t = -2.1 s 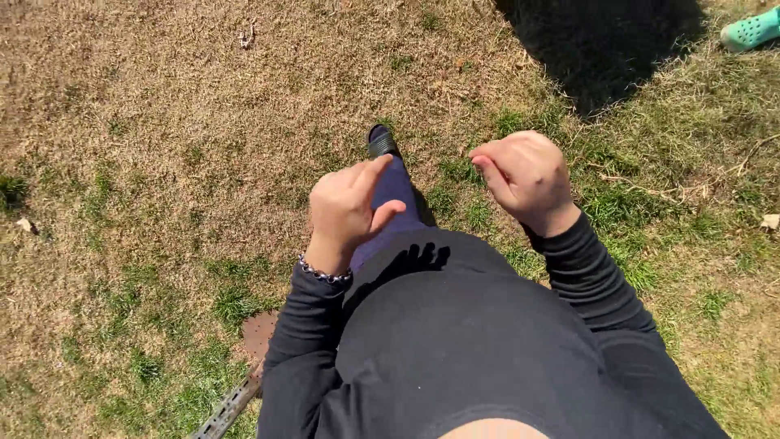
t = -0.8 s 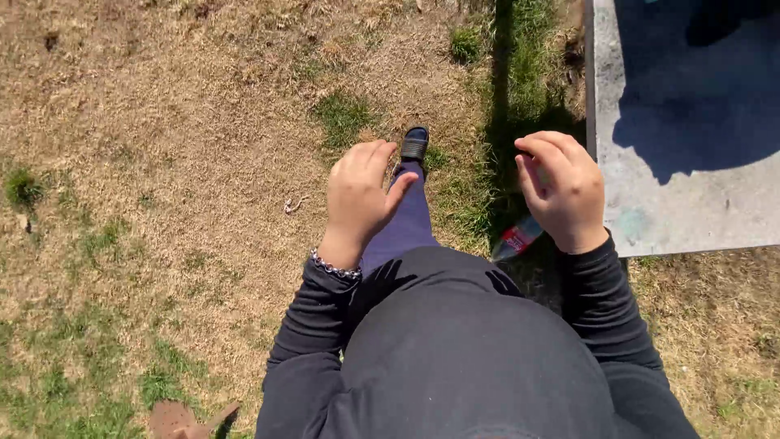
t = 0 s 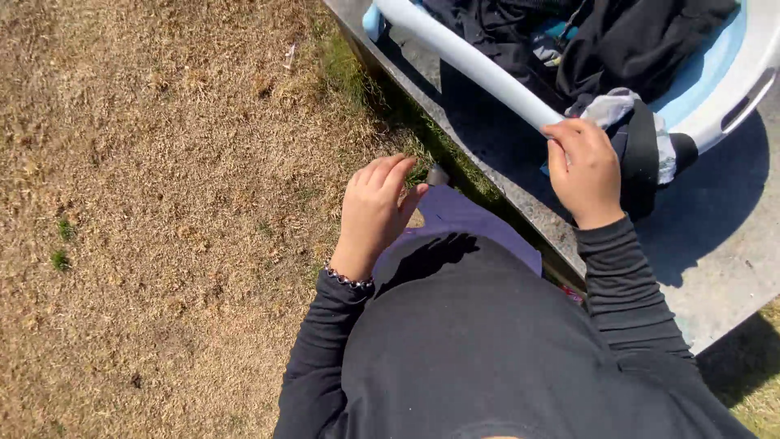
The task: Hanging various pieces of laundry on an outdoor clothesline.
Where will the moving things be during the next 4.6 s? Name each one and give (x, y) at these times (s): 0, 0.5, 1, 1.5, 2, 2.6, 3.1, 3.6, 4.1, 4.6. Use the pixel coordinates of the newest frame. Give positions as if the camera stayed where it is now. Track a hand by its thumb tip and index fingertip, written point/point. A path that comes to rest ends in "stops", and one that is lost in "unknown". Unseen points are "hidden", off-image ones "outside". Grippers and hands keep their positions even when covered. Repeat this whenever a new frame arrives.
small dark sweatpants with green print: (453, 12) (453, 12) outside outside outside outside outside outside outside outside
left hand: (425, 190)/(409, 164) (379, 47)/(381, 22) outside outside outside outside outside (502, 10)/outside (497, 6)/outside (523, 32)/(536, 18)
right hand: (550, 144)/(546, 135) outside outside outside outside outside outside outside outside outside

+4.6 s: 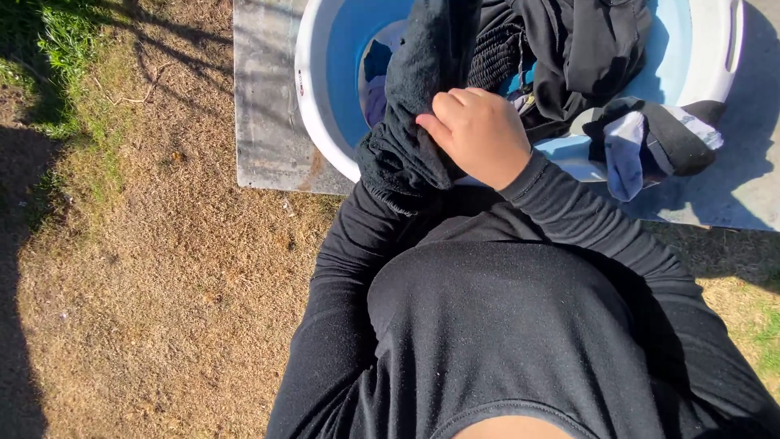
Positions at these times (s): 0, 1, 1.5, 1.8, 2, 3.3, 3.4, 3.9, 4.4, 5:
small dark sweatpants with green print: (420, 98) (539, 75) (509, 88) (466, 70) (466, 79) (390, 121) (383, 120) (422, 161) (490, 140) (617, 182)
left hand: (491, 109)/(489, 85) (485, 163)/(474, 159) (432, 98)/(446, 86) (462, 111)/(478, 89) (447, 122)/(464, 100) (410, 84)/(391, 41) (409, 73)/(383, 25) (454, 110)/(471, 79) (530, 146)/(546, 101) (625, 189)/(666, 179)
right hand: (415, 134)/(445, 124) (602, 30)/(588, 26) (567, 53)/(539, 40) (443, 125)/(460, 108) (405, 163)/(419, 150) (402, 254)/(394, 228) (405, 233)/(397, 211) (467, 95)/(453, 79) (705, 144)/(711, 149) (680, 428)/(712, 423)

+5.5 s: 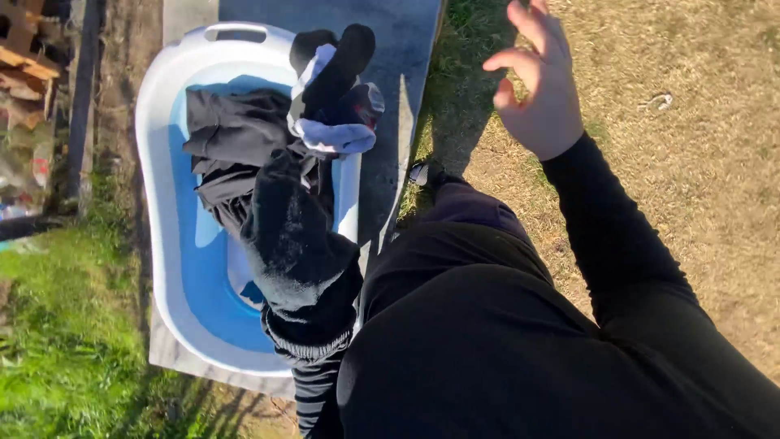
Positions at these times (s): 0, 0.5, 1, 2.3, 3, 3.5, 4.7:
small dark sweatpants with green print: (299, 250) (261, 320) (267, 329) (276, 255) (272, 250) (265, 273) (177, 306)
left hand: (319, 215)/(294, 160) (314, 347)/(267, 352) (362, 336)/(335, 337) (290, 262)/(271, 252) (279, 361)/(272, 342) (275, 397)/(266, 398) (163, 433)/outside
right hand: (511, 91)/(498, 80) (330, 348)/(330, 330) (347, 356)/(339, 333) (256, 207)/(252, 212) (249, 135)/(243, 135) (220, 190)/(210, 195) (207, 195)/(202, 189)

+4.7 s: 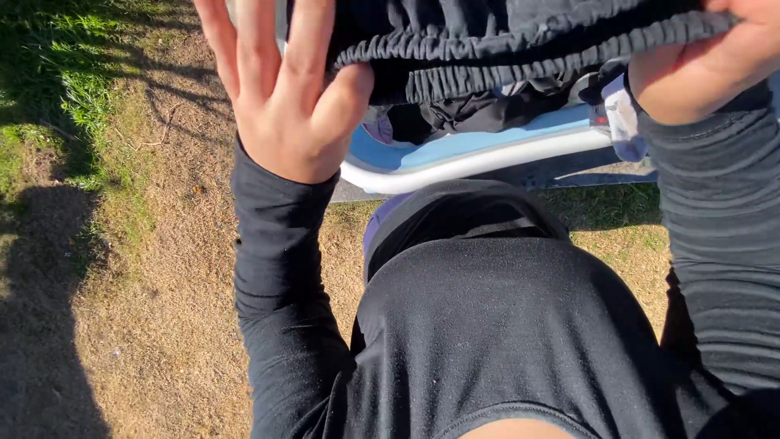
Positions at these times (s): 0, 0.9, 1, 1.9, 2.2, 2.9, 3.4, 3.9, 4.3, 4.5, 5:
small dark sweatpants with green print: (512, 37) (557, 94) (540, 154) outside outside outside outside outside outside outside outside
left hand: (356, 68)/(353, 64) (420, 51)/(456, 10) (420, 99)/(452, 63) outside outside outside outside outside outside outside outside
right hand: (622, 29)/(632, 22) (664, 117)/(683, 62) (632, 192)/(640, 184) outside outside outside outside outside outside outside outside

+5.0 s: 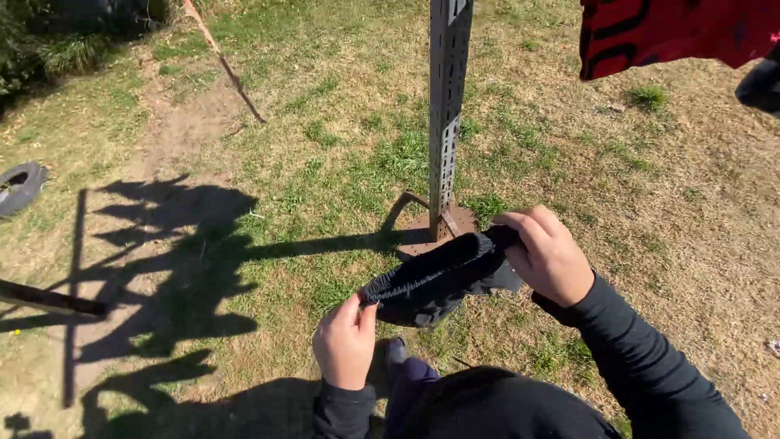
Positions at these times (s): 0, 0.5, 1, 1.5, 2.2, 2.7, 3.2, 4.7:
small dark sweatpants with green print: (439, 278) (424, 144) (362, 46) outside outside outside outside hidden
left hand: (373, 301)/(359, 294) (347, 143)/(348, 125) (283, 22)/outside outside outside (398, 202)/(421, 184) (608, 352)/(619, 341) outside
right hand: (508, 249)/(499, 220) (499, 170)/(511, 136) (525, 84)/(498, 48) outside outside (477, 238)/(506, 227) outside outside

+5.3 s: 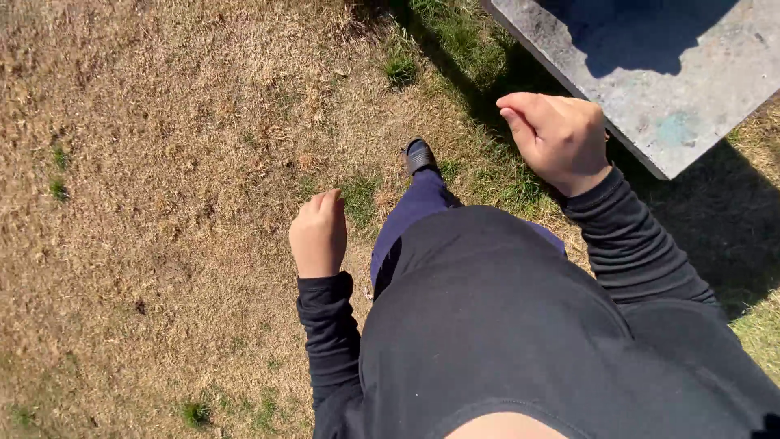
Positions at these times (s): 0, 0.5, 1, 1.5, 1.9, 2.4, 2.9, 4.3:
left hand: (338, 206)/(331, 195) outside outside outside outside outside outside outside
right hand: (500, 117)/(502, 113) outside outside outside outside outside outside outside

